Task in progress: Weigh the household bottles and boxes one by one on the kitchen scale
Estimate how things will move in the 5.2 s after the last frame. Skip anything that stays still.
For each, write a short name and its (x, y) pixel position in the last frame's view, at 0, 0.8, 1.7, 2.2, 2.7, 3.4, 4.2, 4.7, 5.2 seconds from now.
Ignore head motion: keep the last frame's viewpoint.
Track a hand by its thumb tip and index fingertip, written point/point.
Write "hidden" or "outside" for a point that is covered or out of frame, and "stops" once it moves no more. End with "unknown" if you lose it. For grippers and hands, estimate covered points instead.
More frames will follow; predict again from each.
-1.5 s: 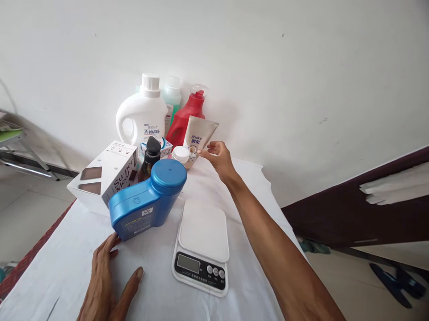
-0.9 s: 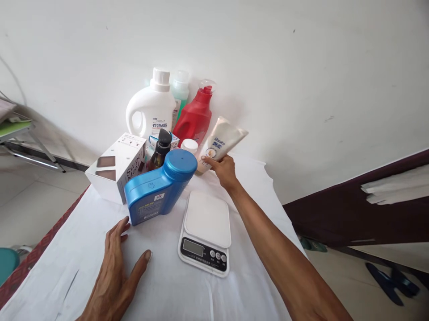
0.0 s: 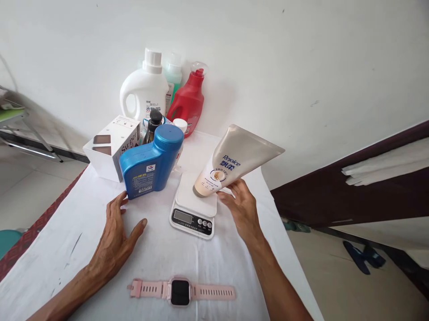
cream Rejoice conditioner tube: (231, 161) (233, 159) (233, 159) (269, 131) (242, 119) stops
right hand: (222, 190)/(222, 178) (242, 198)/(223, 200) (221, 188)/(226, 175) (235, 145)/(237, 149) (228, 128)/(233, 129) (217, 130)/(229, 124) unknown

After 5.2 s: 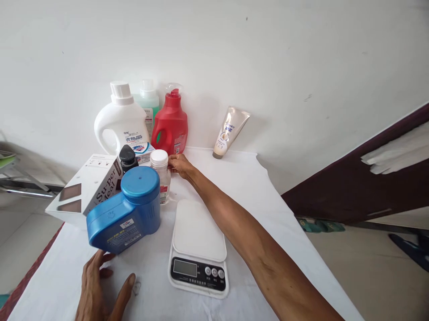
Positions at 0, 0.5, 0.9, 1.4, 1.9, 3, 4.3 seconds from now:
small white and blue soap box: (141, 150) (148, 151) (181, 154) (194, 154) (196, 158) (195, 228) (195, 228)
pink wet wipes pack: hidden (172, 170) (183, 175) (187, 176) stops
left hand: (131, 269)/(105, 245) (130, 269)/(106, 244) (131, 269)/(106, 243) (131, 269)/(105, 242) (130, 270)/(107, 245) (148, 303)/(150, 301) (166, 268)/(153, 286)
right hand: (160, 155)/(159, 156) (174, 163)/(175, 165) (200, 179)/(203, 178) (193, 157)/(193, 151) (197, 162)/(198, 158) (223, 235)/(225, 219) (229, 242)/(234, 222)

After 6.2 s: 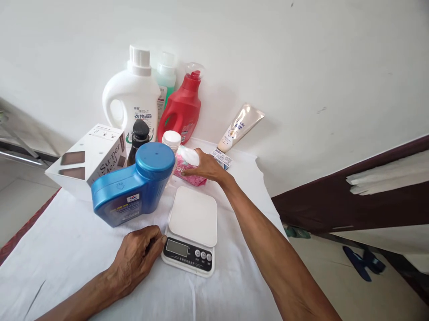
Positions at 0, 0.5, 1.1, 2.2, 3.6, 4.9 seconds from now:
pink wet wipes pack: (190, 167) (215, 166) (201, 213) (201, 213) hidden (244, 157)
right hand: (181, 174)/(188, 156) (208, 173)/(224, 161) (241, 213)/(237, 197) (240, 241)/(246, 200) unknown

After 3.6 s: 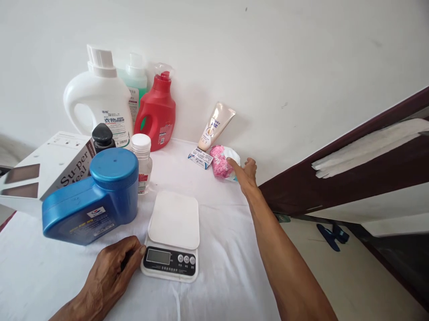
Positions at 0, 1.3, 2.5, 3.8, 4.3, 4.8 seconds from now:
red OMO detergent bottle: (157, 113) (156, 108) (208, 137) (208, 191) stops

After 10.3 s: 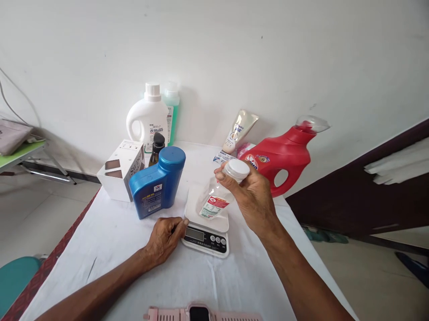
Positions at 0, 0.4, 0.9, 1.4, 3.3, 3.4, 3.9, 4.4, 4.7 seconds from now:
small clear bottle with white cap: (220, 192) (220, 191) (220, 191) (220, 191) (218, 137) (218, 137) (210, 138) stops
blue plastic motor oil bottle: (157, 185) (157, 185) (157, 185) (157, 185) (157, 185) (157, 185) (155, 185) (178, 161) (214, 181)
right hand: (216, 171)/(220, 171) (257, 191)/(245, 190) (235, 209)/(236, 223) (234, 210)/(235, 222) (218, 125)/(226, 118) (216, 127)/(227, 116) (155, 177)/(159, 165) (174, 139)/(190, 147) (216, 156)/(226, 157)

